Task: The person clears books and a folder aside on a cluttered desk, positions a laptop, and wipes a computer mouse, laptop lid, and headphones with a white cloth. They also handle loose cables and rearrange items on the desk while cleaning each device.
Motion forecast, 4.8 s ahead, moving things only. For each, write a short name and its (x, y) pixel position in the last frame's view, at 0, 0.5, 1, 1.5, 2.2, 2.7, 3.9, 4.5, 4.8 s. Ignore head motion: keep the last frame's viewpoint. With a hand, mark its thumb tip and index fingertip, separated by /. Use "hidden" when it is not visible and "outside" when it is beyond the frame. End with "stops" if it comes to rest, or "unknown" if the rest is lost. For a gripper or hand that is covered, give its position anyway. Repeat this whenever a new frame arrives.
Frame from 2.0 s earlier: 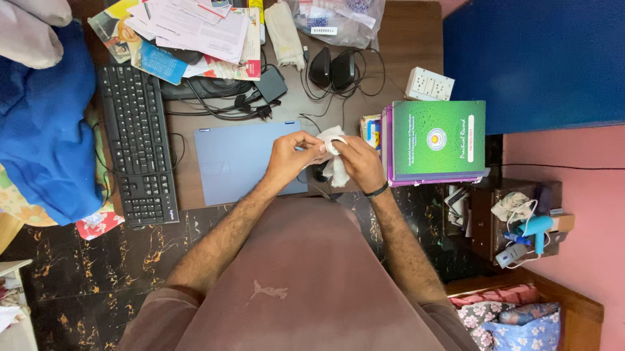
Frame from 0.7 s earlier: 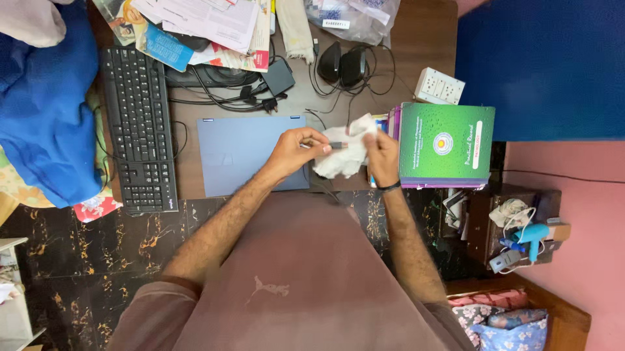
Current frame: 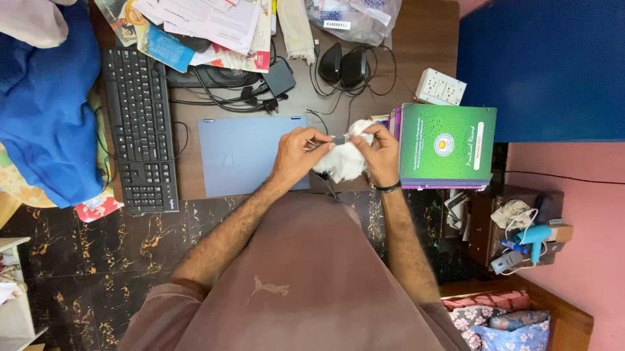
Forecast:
white cloth: (346, 158) (341, 147) (365, 150) (474, 153) (445, 137) (438, 140) stops
mouse cable with USB plug: (336, 140) (334, 142) (337, 138) (356, 138) (354, 127) (355, 152) (315, 179) (308, 178) (326, 165)
left hand: (330, 147)/(328, 139) (329, 147)/(328, 144) (330, 143)/(328, 139) (344, 143)/(341, 138) (342, 139)/(338, 126) (335, 158)/(330, 152) (299, 152)/(300, 119) (300, 138)/(286, 122) (296, 125)/(282, 109)
right hand: (353, 141)/(357, 136) (346, 152)/(347, 145) (386, 143)/(389, 136) (537, 153)/(542, 151) (412, 148)/(415, 142) (355, 144)/(346, 148) (308, 177)/(313, 176) (298, 181)/(303, 175) (317, 172)/(321, 163)

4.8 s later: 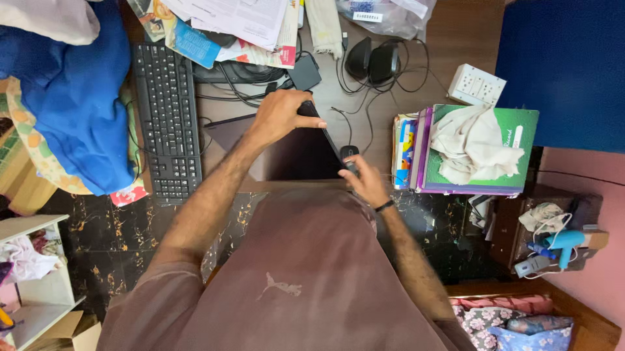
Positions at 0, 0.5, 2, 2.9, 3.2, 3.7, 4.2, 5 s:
white cloth: (474, 144) (474, 144) (474, 144) (335, 146) (290, 147) (314, 151) (374, 168) (462, 151)
blue laptop: (278, 148) (320, 148) (309, 165) (300, 164) (313, 164) (306, 165) (309, 169) (310, 170)
mouse cable with USB plug: (351, 167) (382, 161) (370, 143) stops
left hand: (323, 127)/(308, 109) (300, 149)/(291, 126) (285, 173)/(285, 157) (285, 173)/(291, 155) (275, 160)/(280, 145) (279, 171)/(285, 155) (283, 175)/(295, 158) (280, 175)/(292, 159)
right hand: (341, 172)/(345, 163) (367, 167)/(372, 154) (363, 148)/(368, 133) (348, 171)/(346, 172) (254, 184)/(246, 168) (290, 186)/(273, 176) (389, 185)/(381, 181) (401, 141)/(410, 130)

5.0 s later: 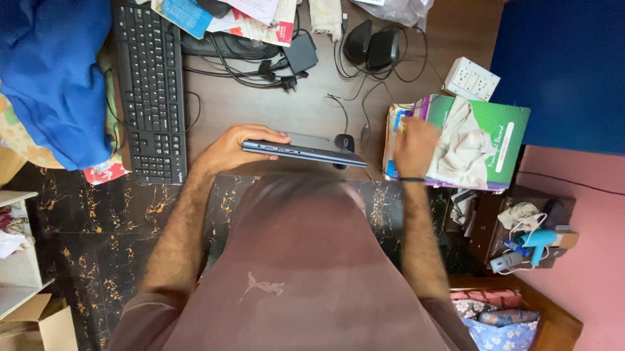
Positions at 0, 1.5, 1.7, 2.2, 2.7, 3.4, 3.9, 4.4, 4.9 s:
white cloth: (462, 146) (462, 146) (462, 146) (462, 146) (462, 146) (462, 146) (462, 146) (457, 142) (397, 134)
blue laptop: (304, 154) (296, 142) (295, 142) (285, 138) (281, 139) (296, 144) (301, 148) (304, 151) (308, 154)
mouse cable with USB plug: (365, 132) (321, 126) (293, 131) (275, 134) (269, 138) (277, 141) stops
right hand: (396, 131)/(405, 120) (321, 144)/(322, 131) (303, 144)/(287, 137) (298, 146)/(275, 138) (285, 152)/(272, 142) (294, 154)/(277, 126) (337, 162)/(333, 138) (431, 134)/(462, 114) (411, 147)/(405, 132)

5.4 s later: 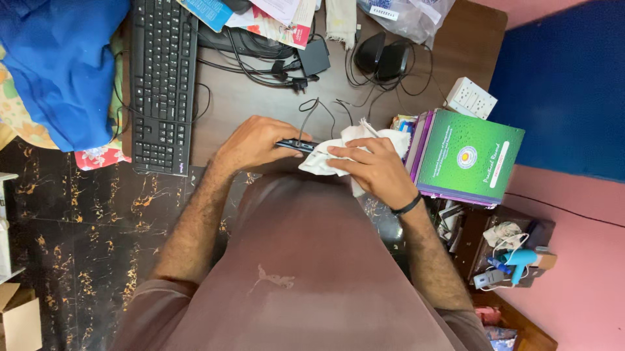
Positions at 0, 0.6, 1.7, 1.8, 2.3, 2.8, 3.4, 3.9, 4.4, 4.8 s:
white cloth: (350, 152) (357, 154) (469, 164) stops
blue laptop: (314, 149) (314, 150) (313, 155) (313, 154) (324, 134) (291, 149) (282, 140) stops
left hand: (295, 157)/(306, 140) (296, 158)/(306, 140) (280, 156)/(290, 137) (276, 152)/(288, 135) (293, 118)/(282, 108) (315, 113)/(295, 108) (304, 105)/(290, 104) (309, 105)/(290, 106) (313, 111)/(289, 112) (315, 116)/(293, 114)
right hand: (347, 173)/(326, 159) (353, 174)/(333, 163) (408, 161)/(418, 137) (367, 184)/(373, 147) (363, 157)/(368, 142) (336, 133)/(356, 100) (321, 131)/(318, 130) (329, 135)/(330, 123) (332, 138)/(331, 124) (348, 135)/(365, 117)

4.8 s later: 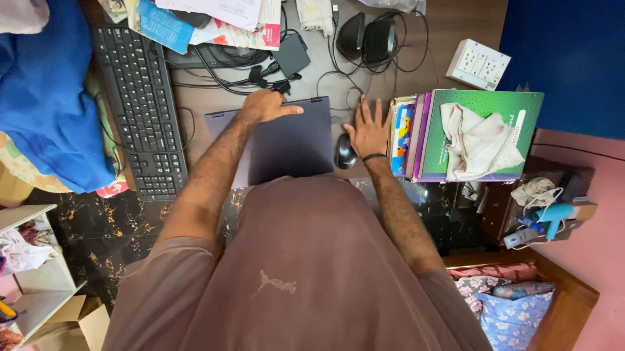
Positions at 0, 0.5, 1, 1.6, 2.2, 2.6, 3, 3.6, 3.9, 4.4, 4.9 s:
left hand: (303, 112)/(281, 112) (305, 112)/(282, 110) (302, 109)/(284, 103) (287, 114)/(287, 95) (236, 135)/(216, 135) (237, 127)/(221, 128) (237, 130)/(220, 128) (270, 129)/(254, 108) (271, 132)/(257, 107) (326, 116)/(311, 88) (305, 135)/(302, 110)
right hand: (344, 124)/(359, 100) (351, 132)/(367, 115) (323, 139)/(332, 124) (320, 123)/(321, 118) (324, 129)/(325, 120) (329, 130)/(332, 120) (331, 131)/(333, 122) (341, 96)/(335, 91) (342, 92)/(340, 90) (341, 92)/(341, 90) (348, 141)/(366, 133)

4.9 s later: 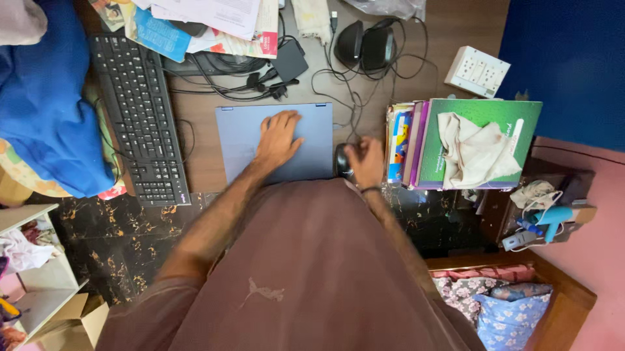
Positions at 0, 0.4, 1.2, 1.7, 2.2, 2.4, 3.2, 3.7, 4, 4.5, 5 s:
mouse cable with USB plug: (341, 125) (341, 125) (341, 125) (341, 125) (349, 111) (354, 115) (347, 116) (337, 108) stops
pair of small black speakers: (364, 48) (364, 48) (364, 48) (364, 48) (364, 48) (364, 48) (364, 48) (364, 48) (359, 36) (390, 32) (420, 30)
thin black speaker cable: (363, 102) (363, 102) (363, 102) (355, 118) (366, 107) (379, 106) (366, 106) (374, 93) stops
left hand: (302, 141)/(300, 116) (331, 145)/(335, 122) (336, 164)/(336, 146) (341, 153)/(337, 135) (362, 106)/(362, 102) (371, 110)/(368, 109) (365, 110)/(356, 99) (331, 111)/(341, 104) (335, 109)/(345, 100) (338, 97)/(339, 91) (339, 97)/(348, 88)
right hand: (346, 148)/(363, 139) (342, 162)/(364, 141) (359, 121)/(383, 101) (360, 134)/(349, 135) (370, 114)/(363, 113) (371, 107)/(369, 98) (362, 110)/(363, 98) (346, 46)/outside (347, 45)/(353, 1) (379, 42)/(389, 6) (405, 50)/(416, 14)

